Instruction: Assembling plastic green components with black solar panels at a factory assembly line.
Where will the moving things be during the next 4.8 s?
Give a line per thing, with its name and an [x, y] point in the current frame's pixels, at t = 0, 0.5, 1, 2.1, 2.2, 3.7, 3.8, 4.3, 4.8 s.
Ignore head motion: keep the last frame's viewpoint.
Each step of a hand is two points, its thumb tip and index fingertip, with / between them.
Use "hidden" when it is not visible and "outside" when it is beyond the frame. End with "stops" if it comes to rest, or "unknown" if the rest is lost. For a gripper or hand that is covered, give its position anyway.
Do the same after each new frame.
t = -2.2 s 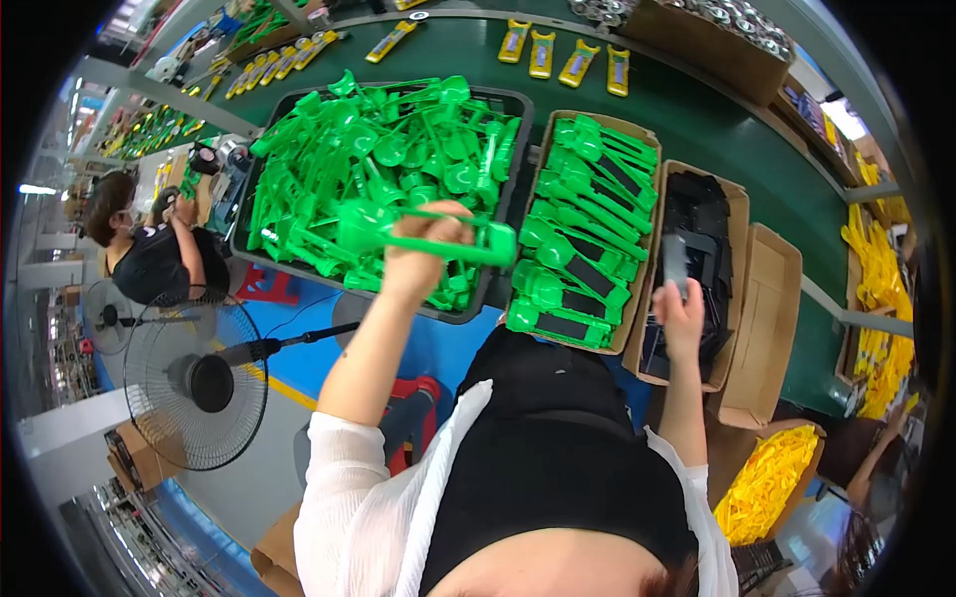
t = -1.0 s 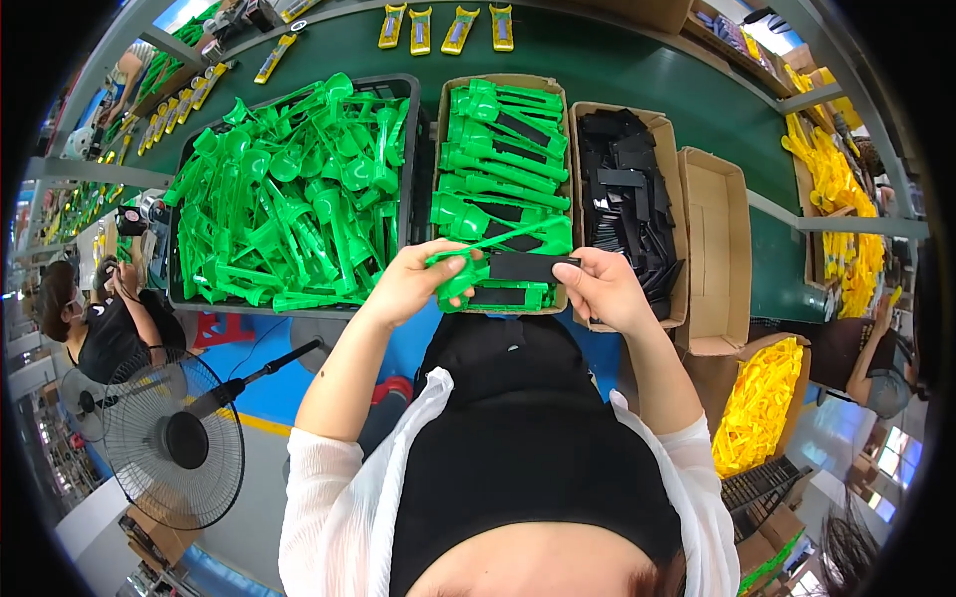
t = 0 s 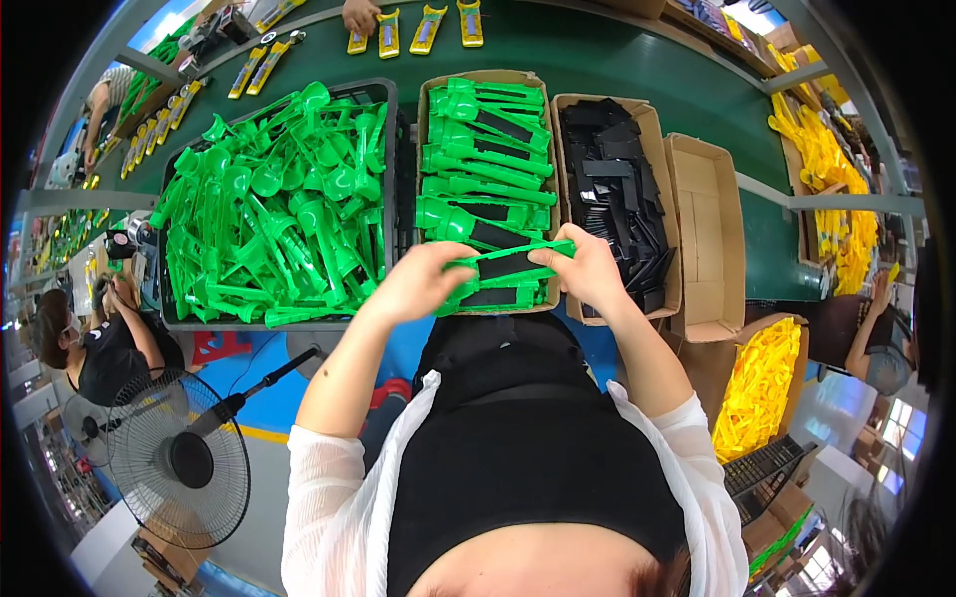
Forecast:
green plastic housing: [500, 267] [521, 209] [482, 130] [495, 131] stops
black solar panel: [511, 266] [529, 212] [489, 136] [507, 131] stops
green plastic housing: hidden hidden hidden hidden hidden [242, 173] [333, 198] [512, 200] [455, 208]
black solar panel: hidden hidden hidden hidden hidden [560, 238] [542, 235] [524, 246] [523, 253]
left hand: [474, 272]/[476, 256] [519, 214]/[502, 207] [511, 72]/[508, 66] [310, 177]/[293, 166] [312, 160]/[292, 150] [266, 221]/[264, 210] [341, 237]/[352, 224] [474, 248]/[479, 220] [432, 252]/[436, 228]
right hand: [532, 258]/[555, 255] [546, 241]/[548, 230] [614, 236]/[615, 234] [526, 127]/[523, 116] [525, 124]/[521, 111] [555, 233]/[552, 222] [536, 243]/[534, 234] [522, 252]/[518, 258] [547, 255]/[551, 262]

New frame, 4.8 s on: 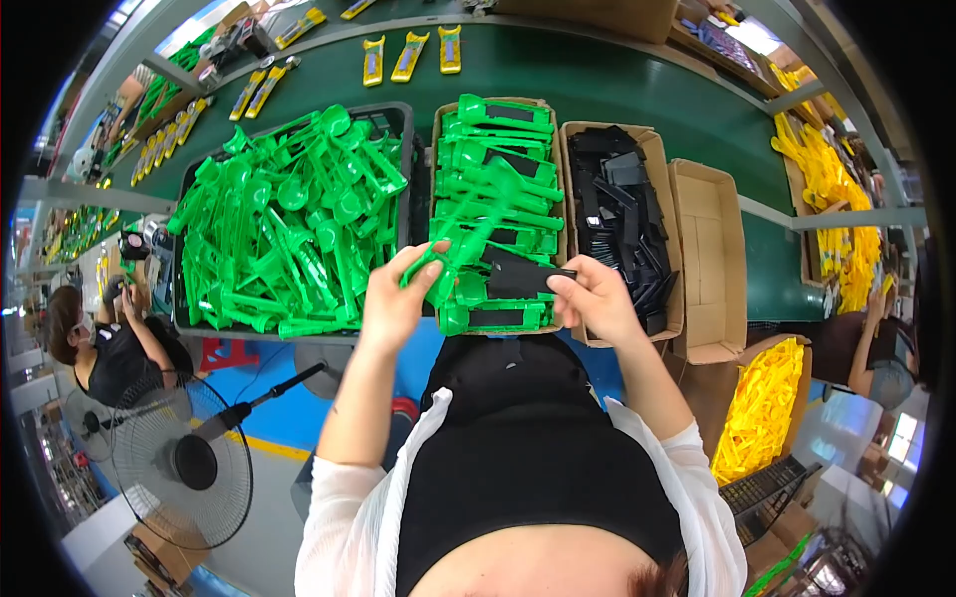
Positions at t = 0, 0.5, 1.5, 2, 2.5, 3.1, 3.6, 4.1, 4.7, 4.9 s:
green plastic housing: [466, 231] [487, 292] [526, 275] [532, 236] [492, 241] stops
black solar panel: [530, 276] [506, 286] [538, 280] [518, 224] [512, 231] [507, 238] stops
green plastic housing: hidden hidden hidden hidden hidden hidden [300, 141] [313, 170] [482, 221] [469, 197]
black solar panel: hidden hidden hidden hidden hidden [642, 235] [594, 261] [534, 264] [511, 258] [514, 260]
left hand: [443, 273]/[448, 250] [465, 291]/[471, 283] [528, 281]/[518, 278] [526, 219]/[525, 235] [500, 286]/[515, 247] [335, 174]/[330, 156] [326, 182]/[332, 173] [320, 202]/[325, 201] [465, 248]/[483, 233] [487, 243]/[488, 232]
right hand: [553, 279]/[556, 286] [529, 279]/[543, 290] [523, 285]/[558, 251] [558, 308]/[559, 291] [614, 231]/[633, 229] [631, 248]/[637, 249] [597, 272]/[604, 276] [553, 274]/[558, 280] [529, 266]/[533, 275] [530, 271]/[530, 286]

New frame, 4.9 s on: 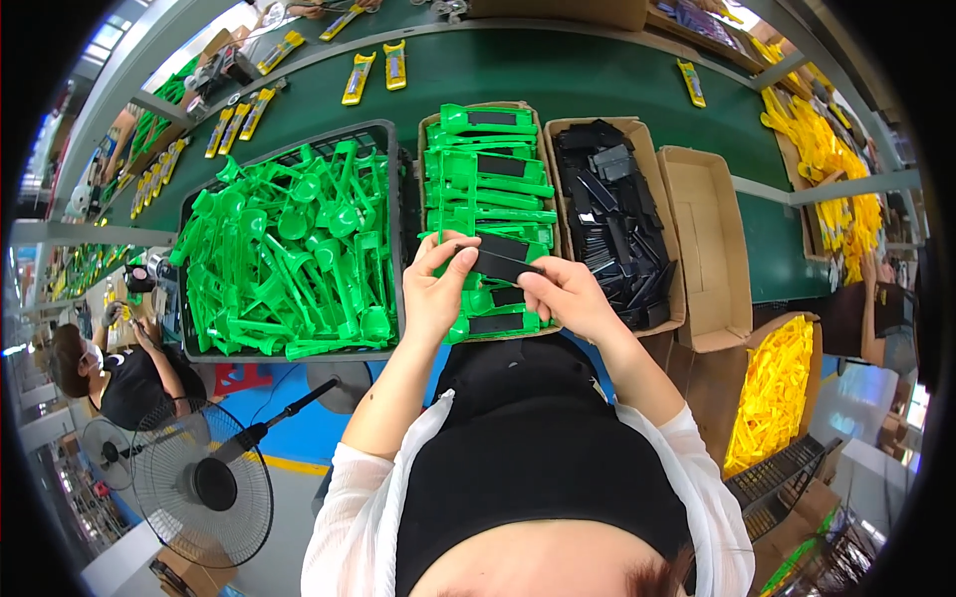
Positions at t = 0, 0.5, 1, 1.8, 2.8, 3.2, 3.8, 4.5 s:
green plastic housing: [456, 209] [436, 207] [496, 287] [504, 288] [519, 300] [462, 270] [485, 249] [491, 250]
black solar panel: [505, 267] [511, 258] [513, 283] [514, 287] [530, 300] [462, 256] [497, 249] hidden
left hand: [476, 253]/[477, 241] [439, 272]/[446, 236] [465, 290]/[468, 277] [487, 299]/[481, 285] [516, 310]/[510, 302] [479, 247]/[470, 270] [509, 313]/[515, 273] [422, 268]/[413, 255]
right hand: [521, 277]/[523, 291] [536, 273]/[538, 293] [540, 279]/[563, 301] [534, 280]/[554, 279] [519, 316]/[541, 279] [592, 273]/[562, 266] [622, 274]/[629, 273] [620, 245]/[627, 239]

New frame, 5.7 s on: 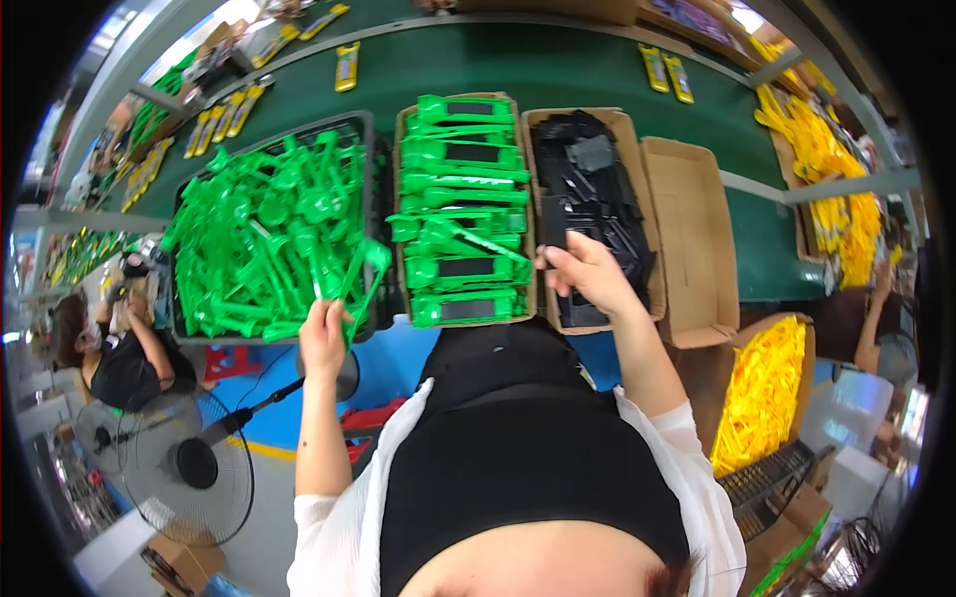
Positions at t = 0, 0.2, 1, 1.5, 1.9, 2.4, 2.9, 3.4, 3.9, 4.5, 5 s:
green plastic housing: [358, 287] [382, 244] [462, 248] [486, 282] [484, 285] [495, 286] [509, 305] [459, 295] hidden hidden hidden
black solar panel: [554, 224] [549, 233] [576, 232] [510, 278] [506, 279] [502, 286] [506, 306] [464, 288] hidden hidden hidden
cardboard tray of assembled green parts: [465, 209] [465, 209] [465, 209] [465, 209] [465, 209] [465, 209] [465, 209] [465, 209] [465, 209] [468, 213] [470, 261]
left hand: [341, 301]/[344, 309] [370, 257]/[397, 268] [455, 261]/[462, 264] [462, 288]/[466, 275] [461, 288]/[466, 279] [479, 292]/[471, 283] [494, 308]/[480, 303] [440, 316]/[415, 318] [481, 285]/[470, 287] [473, 297]/[464, 297] [455, 363]/[456, 350]
right hand: [549, 251]/[543, 253] [555, 250]/[554, 247] [589, 247]/[591, 247] [531, 272]/[542, 283] [523, 273]/[538, 286] [519, 280]/[548, 279] [508, 302]/[539, 291] [495, 269]/[517, 245] [480, 246]/[473, 230] [496, 101]/[511, 82] [499, 137]/[495, 133]

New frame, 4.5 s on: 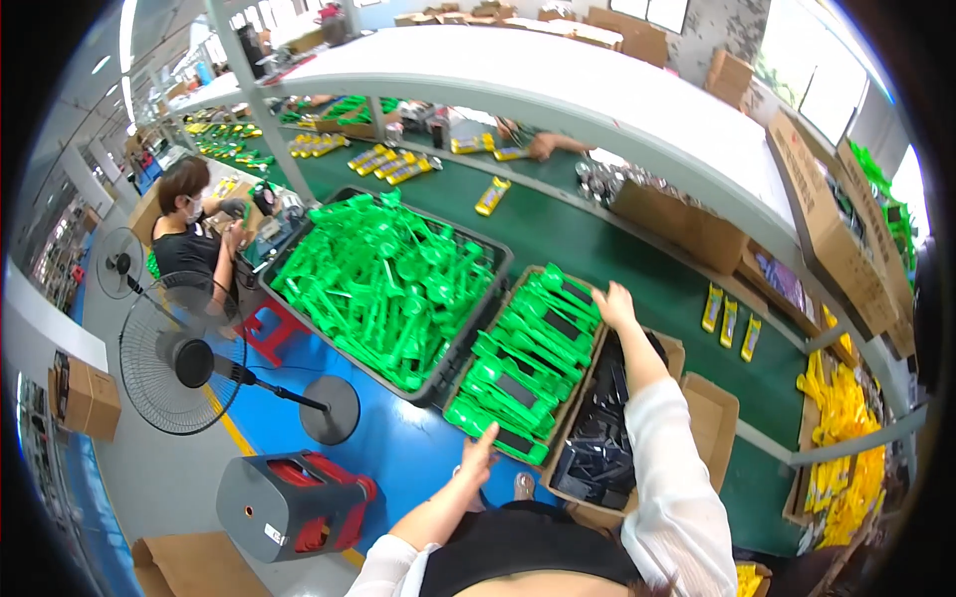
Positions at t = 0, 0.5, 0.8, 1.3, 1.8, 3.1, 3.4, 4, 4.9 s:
cardboard tray of assembled green parts: [529, 364] [510, 397] [501, 423] [499, 440] [259, 225] [345, 2] [378, 29] stops
empty cardboard tray: [708, 430] [708, 430] [708, 430] [708, 430] [708, 430] [708, 430] [685, 463] [694, 356] [529, 357]
left hand: [494, 427]/[486, 426] [450, 466]/[454, 459] [453, 490]/[456, 480] [409, 509]/[417, 489] [67, 327]/[93, 294] [301, 38]/[308, 33] [384, 146]/[388, 147] [401, 344]/[393, 330] [422, 302]/[428, 283]
right hand: [593, 293]/[610, 284] [581, 322]/[579, 318] [574, 346]/[559, 336] [609, 345]/[600, 341] [496, 99]/[474, 100] [583, 476]/[584, 476] [688, 536]/[701, 539] [706, 452]/[702, 449] [546, 421]/[554, 423]

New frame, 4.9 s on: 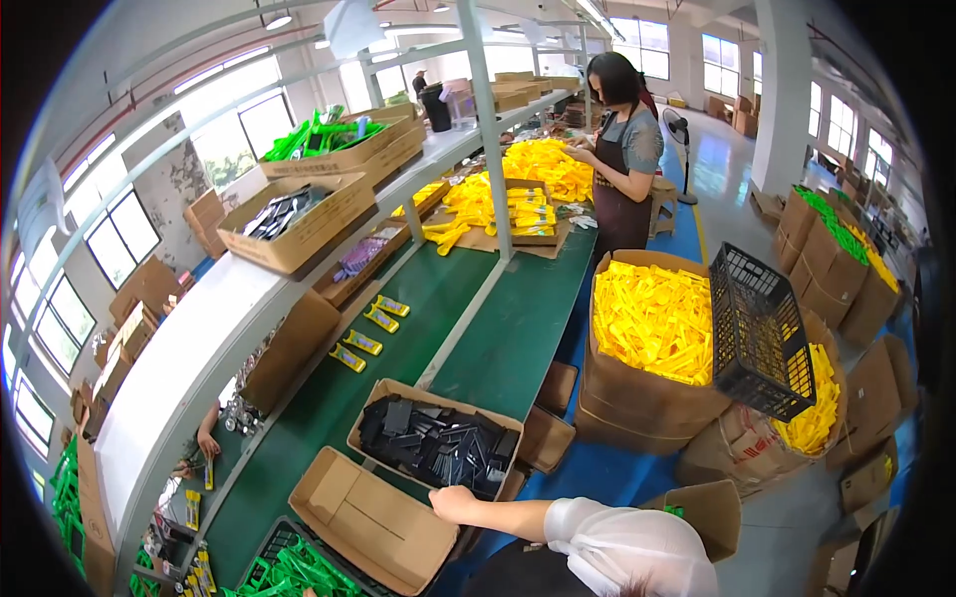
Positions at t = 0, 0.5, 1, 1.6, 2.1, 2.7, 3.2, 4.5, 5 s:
green plastic housing: hidden hidden hidden hidden outside [426, 448] [546, 451] [349, 530] [499, 496]
black solar panel: hidden hidden hidden hidden hidden hidden hidden [386, 517] [516, 503]
left hand: outside/[310, 589] outside outside outside outside [422, 474]/[431, 471] [529, 470]/[534, 466] [356, 555]/[366, 540] [478, 520]/[494, 514]
right hand: [438, 507]/[441, 500] [462, 476]/[460, 469] [450, 457]/[452, 449] [465, 446]/[468, 438] [453, 454]/[453, 449] [457, 463]/[467, 464] [507, 494]/[510, 488] [381, 530]/[376, 528] [490, 518]/[487, 524]

